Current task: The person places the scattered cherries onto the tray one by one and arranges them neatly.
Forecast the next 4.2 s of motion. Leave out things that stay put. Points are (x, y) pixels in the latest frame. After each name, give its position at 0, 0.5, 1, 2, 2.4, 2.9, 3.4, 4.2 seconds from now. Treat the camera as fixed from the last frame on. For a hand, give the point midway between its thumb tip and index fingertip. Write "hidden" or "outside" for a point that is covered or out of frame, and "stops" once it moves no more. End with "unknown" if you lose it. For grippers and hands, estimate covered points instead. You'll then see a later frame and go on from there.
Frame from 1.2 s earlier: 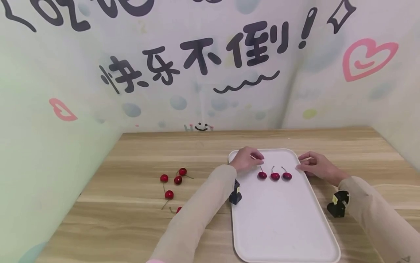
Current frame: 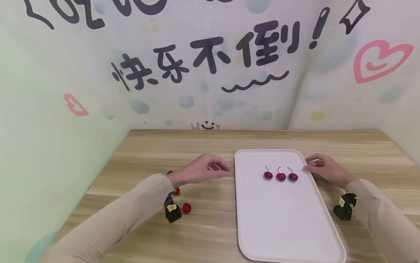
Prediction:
red cherry: (186, 208) (186, 208) (187, 208) (197, 190) (195, 194) (196, 190) (197, 186) (192, 183)
left hand: (228, 172) (197, 183) (190, 204) (198, 190) (194, 193) (192, 194) (192, 192) (195, 177)

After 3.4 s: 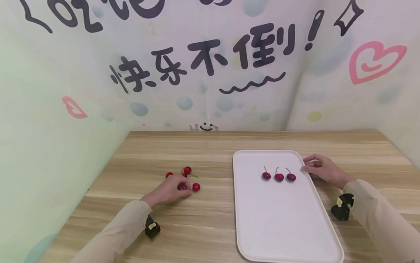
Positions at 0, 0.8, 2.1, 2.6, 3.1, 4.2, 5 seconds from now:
red cherry: (196, 187) (190, 184) (201, 189) (203, 187) (207, 184) (250, 179) (254, 177)
left hand: (191, 193) (193, 178) (200, 181) (201, 181) (206, 177) (251, 170) (255, 169)

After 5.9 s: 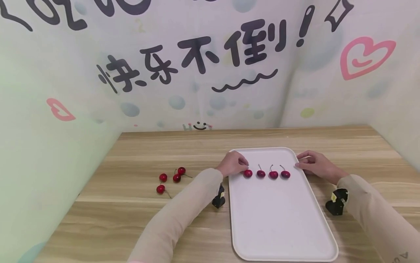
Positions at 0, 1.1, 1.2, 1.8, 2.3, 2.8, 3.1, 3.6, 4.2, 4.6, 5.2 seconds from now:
left hand: (247, 167) (243, 160) (240, 160) (216, 164) (192, 164) (187, 170) (189, 173) (191, 176) stops

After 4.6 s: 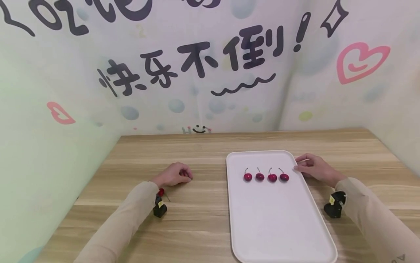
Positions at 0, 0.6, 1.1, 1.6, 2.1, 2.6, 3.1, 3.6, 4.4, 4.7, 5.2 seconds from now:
red cherry: hidden hidden (192, 182) (211, 188) (231, 195) (248, 202) (267, 205) (284, 204) (293, 203) stops
left hand: (190, 180) (192, 177) (200, 173) (216, 176) (235, 183) (253, 190) (273, 193) (287, 191) (292, 191) stops

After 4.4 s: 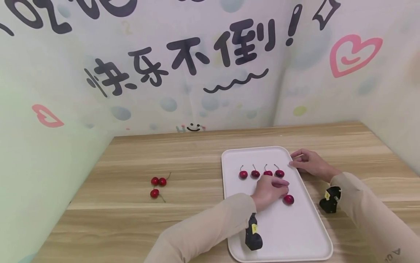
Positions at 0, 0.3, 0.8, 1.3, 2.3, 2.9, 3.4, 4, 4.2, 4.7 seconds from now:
left hand: (287, 187) (287, 187) (287, 186) (286, 185) (285, 188) (281, 187) (251, 182) (210, 182) (196, 174) (179, 166)

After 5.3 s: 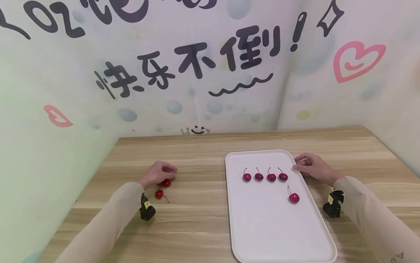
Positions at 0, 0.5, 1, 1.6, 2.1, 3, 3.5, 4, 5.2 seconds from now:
red cherry: (167, 183) (167, 183) (168, 184) (169, 184) (178, 184) (207, 195) (234, 204) (259, 204) (278, 203)
left hand: (176, 172) (177, 175) (177, 175) (179, 172) (184, 171) (216, 183) (240, 190) (261, 189) (278, 188)

